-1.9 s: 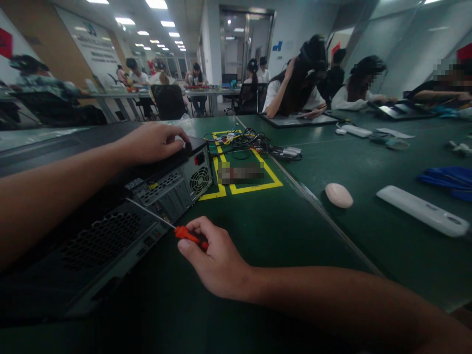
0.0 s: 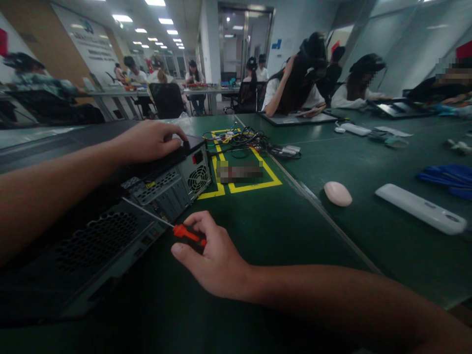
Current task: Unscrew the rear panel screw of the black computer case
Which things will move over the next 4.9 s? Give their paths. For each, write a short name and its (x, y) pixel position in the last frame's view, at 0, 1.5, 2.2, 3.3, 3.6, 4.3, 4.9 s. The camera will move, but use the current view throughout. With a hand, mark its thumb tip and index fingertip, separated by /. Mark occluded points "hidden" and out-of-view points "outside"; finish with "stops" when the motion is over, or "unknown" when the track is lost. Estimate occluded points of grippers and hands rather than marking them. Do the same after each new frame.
right hand: (171, 246)/(180, 230) (177, 233)/(176, 240) (172, 242)/(183, 233) (169, 244)/(180, 233) (172, 243)/(185, 233) (172, 241)/(184, 235) (177, 232)/(178, 240)

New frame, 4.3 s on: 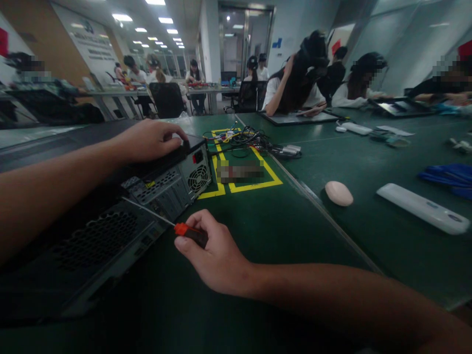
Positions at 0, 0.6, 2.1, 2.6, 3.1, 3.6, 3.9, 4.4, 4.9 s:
right hand: (172, 241)/(184, 235) (177, 233)/(178, 240) (172, 238)/(179, 238) (175, 244)/(182, 234) (175, 241)/(182, 234) (174, 235)/(176, 239) (171, 238)/(176, 234) stops

